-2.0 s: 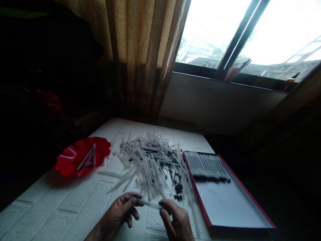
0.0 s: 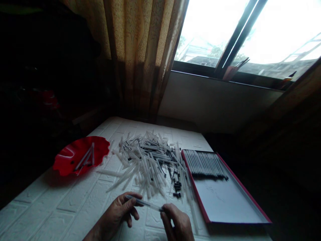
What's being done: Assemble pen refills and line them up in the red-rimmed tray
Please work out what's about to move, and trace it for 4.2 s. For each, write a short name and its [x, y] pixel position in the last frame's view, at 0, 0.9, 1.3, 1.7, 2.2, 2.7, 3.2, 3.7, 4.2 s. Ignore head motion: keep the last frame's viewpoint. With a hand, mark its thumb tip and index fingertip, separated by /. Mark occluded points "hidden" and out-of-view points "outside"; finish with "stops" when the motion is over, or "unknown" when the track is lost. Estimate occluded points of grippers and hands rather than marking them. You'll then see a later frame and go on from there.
translucent pen with black end: [145, 203] [160, 201] [161, 201] [163, 201] [160, 205] [155, 206] [153, 210] [162, 223] [161, 221]
clear pen cap: hidden hidden hidden [133, 172] [142, 202] [142, 203] [143, 208] [156, 222] hidden
left hand: [137, 198]/[140, 198] [140, 192]/[141, 186] [133, 180]/[139, 182] [130, 180]/[136, 183] [147, 202]/[144, 200] [147, 206]/[145, 204] [145, 211]/[148, 208] [157, 225]/[156, 236] [155, 222]/[151, 230]
right hand: [163, 213]/[161, 215] [161, 205]/[155, 196] [163, 205]/[159, 201] [165, 204]/[160, 201] [163, 209]/[156, 203] [160, 212]/[155, 207] [161, 216]/[156, 211] [167, 224]/[170, 228] [167, 216]/[169, 224]

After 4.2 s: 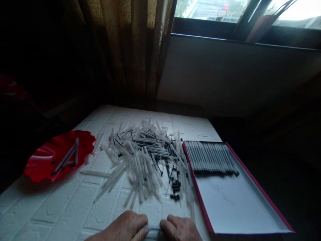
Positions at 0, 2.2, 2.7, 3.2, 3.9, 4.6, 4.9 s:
translucent pen with black end: [154, 229] [209, 156] [209, 157] hidden hidden hidden hidden
translucent pen barrel: hidden hidden hidden hidden [154, 175] [165, 211] [153, 225]
right hand: [160, 226]/[163, 230] [208, 153]/[207, 153] [211, 155]/[205, 151] [181, 173]/[174, 170] [154, 173]/[154, 174] [175, 224]/[174, 227] [165, 222]/[163, 226]

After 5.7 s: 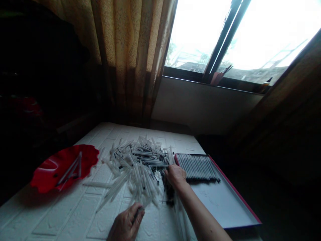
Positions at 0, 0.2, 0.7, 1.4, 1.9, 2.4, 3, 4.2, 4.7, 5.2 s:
translucent pen barrel: [143, 207] [143, 207] [143, 208] [141, 206] [142, 208] [144, 214] [141, 207] [145, 209] stops
black ink refill: hidden [165, 173] [171, 187] [166, 195] [167, 199] [163, 205] hidden hidden hidden hidden
small black end plug: hidden hidden hidden hidden hidden hidden [161, 177] [158, 204] stops
right hand: [167, 170]/[168, 172] [166, 171]/[167, 172] [176, 177]/[174, 178] [180, 185]/[178, 188] [181, 190]/[179, 194] [174, 194]/[173, 200] [163, 181]/[159, 180] [159, 207]/[157, 202] stops

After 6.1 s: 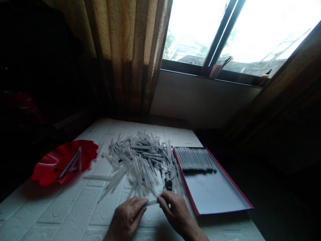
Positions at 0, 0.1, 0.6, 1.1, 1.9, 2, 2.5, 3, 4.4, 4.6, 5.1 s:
small black end plug: [159, 200] [159, 202] [159, 202] [160, 204] [159, 203] [159, 202] [160, 202] [160, 201] [160, 202] [160, 203] [167, 201]
right hand: [158, 197]/[160, 208] [158, 195]/[161, 211] [161, 202]/[157, 199] [158, 198]/[162, 214] [160, 204]/[157, 201] [160, 203]/[157, 203] [160, 204]/[158, 201] [161, 204]/[159, 203] [160, 203]/[158, 205] [160, 203]/[159, 206] [166, 202]/[164, 199]

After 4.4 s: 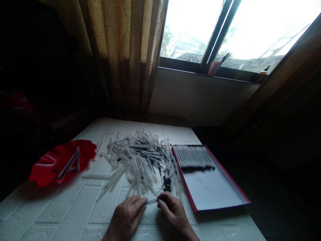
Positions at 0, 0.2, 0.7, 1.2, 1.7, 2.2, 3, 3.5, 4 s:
translucent pen barrel: [148, 202] [148, 203] [152, 201] [163, 201] [174, 202] [166, 211] [154, 219] [151, 222] [148, 221]
small black end plug: [159, 199] [158, 201] [165, 199] hidden hidden hidden hidden hidden hidden
clear pen cap: hidden hidden hidden hidden [142, 182] [140, 203] [141, 217] [140, 222] [140, 220]
left hand: [145, 208]/[149, 202] [145, 208]/[149, 202] [145, 207]/[147, 202] [141, 196]/[145, 191] [139, 192]/[143, 193] [144, 203]/[142, 201] [143, 219]/[148, 212] [141, 225]/[140, 225] [142, 212]/[133, 234]
right hand: [159, 201]/[157, 202] [158, 200]/[158, 204] [165, 199]/[163, 197] [168, 211]/[164, 209] [176, 210]/[170, 200] [171, 218]/[164, 212] [161, 223]/[156, 223] [161, 227]/[161, 233] [158, 223]/[157, 228]

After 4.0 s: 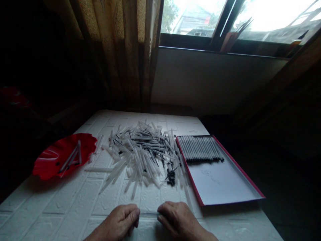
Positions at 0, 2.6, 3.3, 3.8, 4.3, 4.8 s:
translucent pen barrel: [150, 214] [197, 150] hidden hidden hidden hidden
translucent pen barrel: hidden hidden [128, 176] [133, 196] [139, 204] [139, 199]
black ink refill: hidden hidden hidden hidden [166, 178] [161, 186]
left hand: [143, 207]/[135, 226] [136, 193]/[136, 199] [128, 181]/[129, 181] [131, 194]/[134, 183] [137, 204]/[141, 200] [136, 202]/[141, 195]
right hand: [161, 216]/[160, 220] [194, 150]/[190, 148] [159, 200]/[152, 196] [159, 200]/[152, 197] [171, 178]/[167, 180] [162, 187]/[162, 191]

